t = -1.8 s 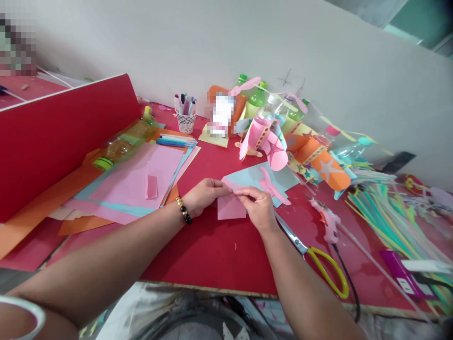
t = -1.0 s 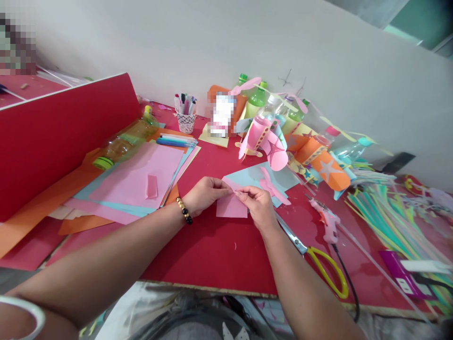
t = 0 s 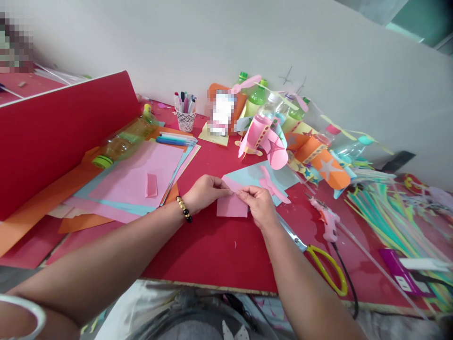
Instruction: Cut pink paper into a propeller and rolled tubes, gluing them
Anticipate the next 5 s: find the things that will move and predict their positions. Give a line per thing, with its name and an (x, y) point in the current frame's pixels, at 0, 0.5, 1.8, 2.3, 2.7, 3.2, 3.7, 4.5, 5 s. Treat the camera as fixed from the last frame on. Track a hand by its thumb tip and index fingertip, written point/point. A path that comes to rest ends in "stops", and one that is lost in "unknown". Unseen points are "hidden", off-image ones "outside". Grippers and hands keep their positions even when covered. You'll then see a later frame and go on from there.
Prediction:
left hand: (234, 192)/(230, 195) (231, 188)/(231, 185) (232, 189)/(231, 187) (230, 190)/(228, 193) (230, 188)/(226, 194) (231, 188)/(225, 195) (230, 188)/(225, 193) (232, 192)/(229, 196) (233, 192)/(231, 196)

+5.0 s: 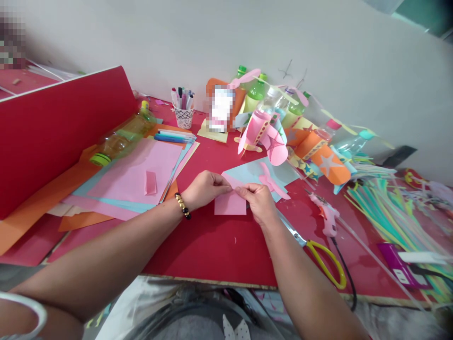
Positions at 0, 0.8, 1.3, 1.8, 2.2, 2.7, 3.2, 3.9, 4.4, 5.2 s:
right hand: (236, 187)/(236, 193) (236, 189)/(234, 188) (237, 188)/(236, 186) (236, 189)/(233, 186) (237, 190)/(234, 186) (239, 189)/(235, 184) (240, 189)/(234, 186) (237, 188)/(237, 188) (236, 189)/(237, 191) (235, 191)/(234, 193)

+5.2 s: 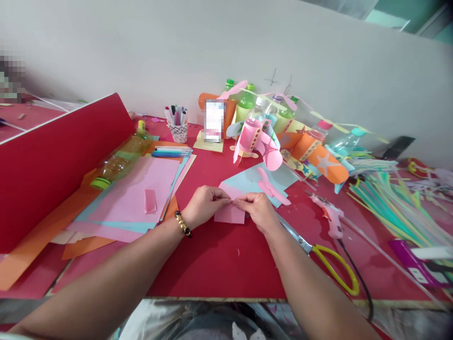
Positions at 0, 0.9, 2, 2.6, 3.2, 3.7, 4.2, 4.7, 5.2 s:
left hand: (231, 201)/(231, 205) (230, 201)/(231, 205) (228, 196)/(227, 199) (228, 194)/(228, 193) (229, 194)/(229, 193) (229, 195)/(228, 193) (228, 198)/(227, 197) (230, 199)/(229, 202) (228, 200)/(228, 203)
right hand: (234, 202)/(233, 204) (234, 201)/(233, 205) (240, 196)/(238, 198) (240, 195)/(237, 193) (240, 196)/(238, 193) (240, 198)/(238, 194) (240, 198)/(235, 196) (235, 200)/(234, 200) (234, 202)/(235, 203)

